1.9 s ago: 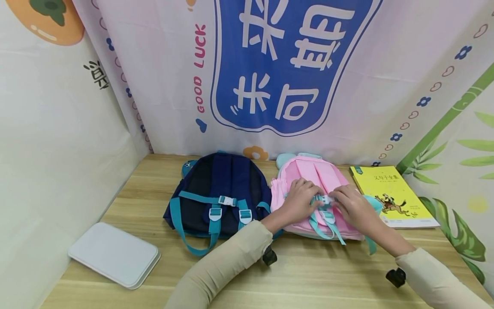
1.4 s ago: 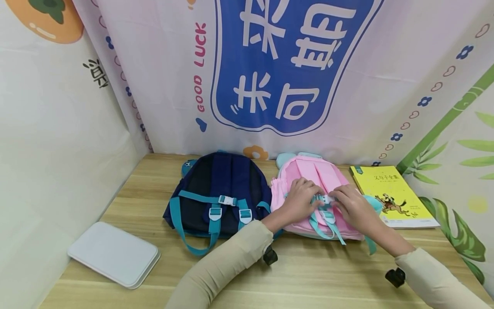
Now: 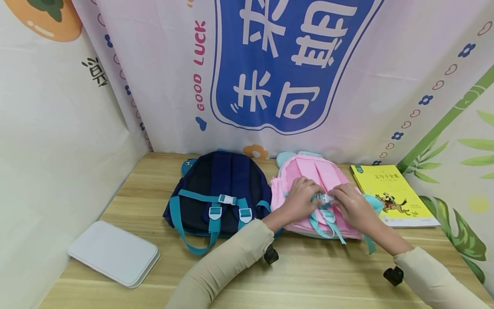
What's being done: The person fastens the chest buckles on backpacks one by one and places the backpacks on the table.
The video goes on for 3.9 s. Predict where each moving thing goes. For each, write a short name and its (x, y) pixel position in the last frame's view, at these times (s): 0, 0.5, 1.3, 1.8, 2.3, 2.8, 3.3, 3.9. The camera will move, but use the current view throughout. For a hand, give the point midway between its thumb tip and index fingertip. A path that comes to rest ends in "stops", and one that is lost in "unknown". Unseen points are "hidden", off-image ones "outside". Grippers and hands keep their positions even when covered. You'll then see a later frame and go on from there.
left hand: (318, 198) (318, 198) (319, 200) (318, 202) (318, 203) (317, 199) (291, 173) (258, 155)
right hand: (324, 197) (324, 197) (323, 200) (322, 203) (321, 205) (320, 199) (318, 172) (300, 154)

